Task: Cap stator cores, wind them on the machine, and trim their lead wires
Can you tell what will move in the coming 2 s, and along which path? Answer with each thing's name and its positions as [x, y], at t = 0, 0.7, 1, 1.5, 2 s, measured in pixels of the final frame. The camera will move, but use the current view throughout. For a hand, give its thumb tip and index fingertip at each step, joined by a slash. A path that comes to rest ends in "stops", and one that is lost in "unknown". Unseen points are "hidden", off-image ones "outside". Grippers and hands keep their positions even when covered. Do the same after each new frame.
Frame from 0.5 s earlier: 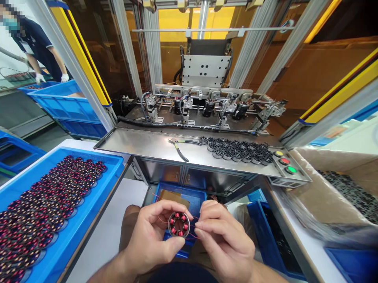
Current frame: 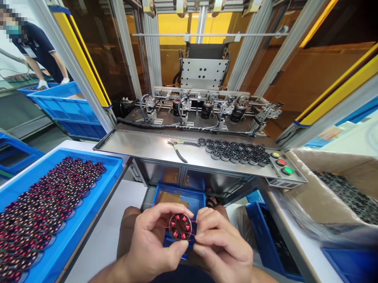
wound stator core with red coils: [180, 227] [187, 230] [187, 227] [188, 221] [189, 221]
left hand: [187, 245]/[187, 216] [196, 251]/[193, 218] [196, 245]/[186, 217] [189, 241]/[192, 219] [173, 249]/[182, 229]
right hand: [202, 247]/[195, 239] [201, 245]/[196, 244] [205, 236]/[199, 234] [206, 225]/[200, 228] [204, 216]/[200, 226]

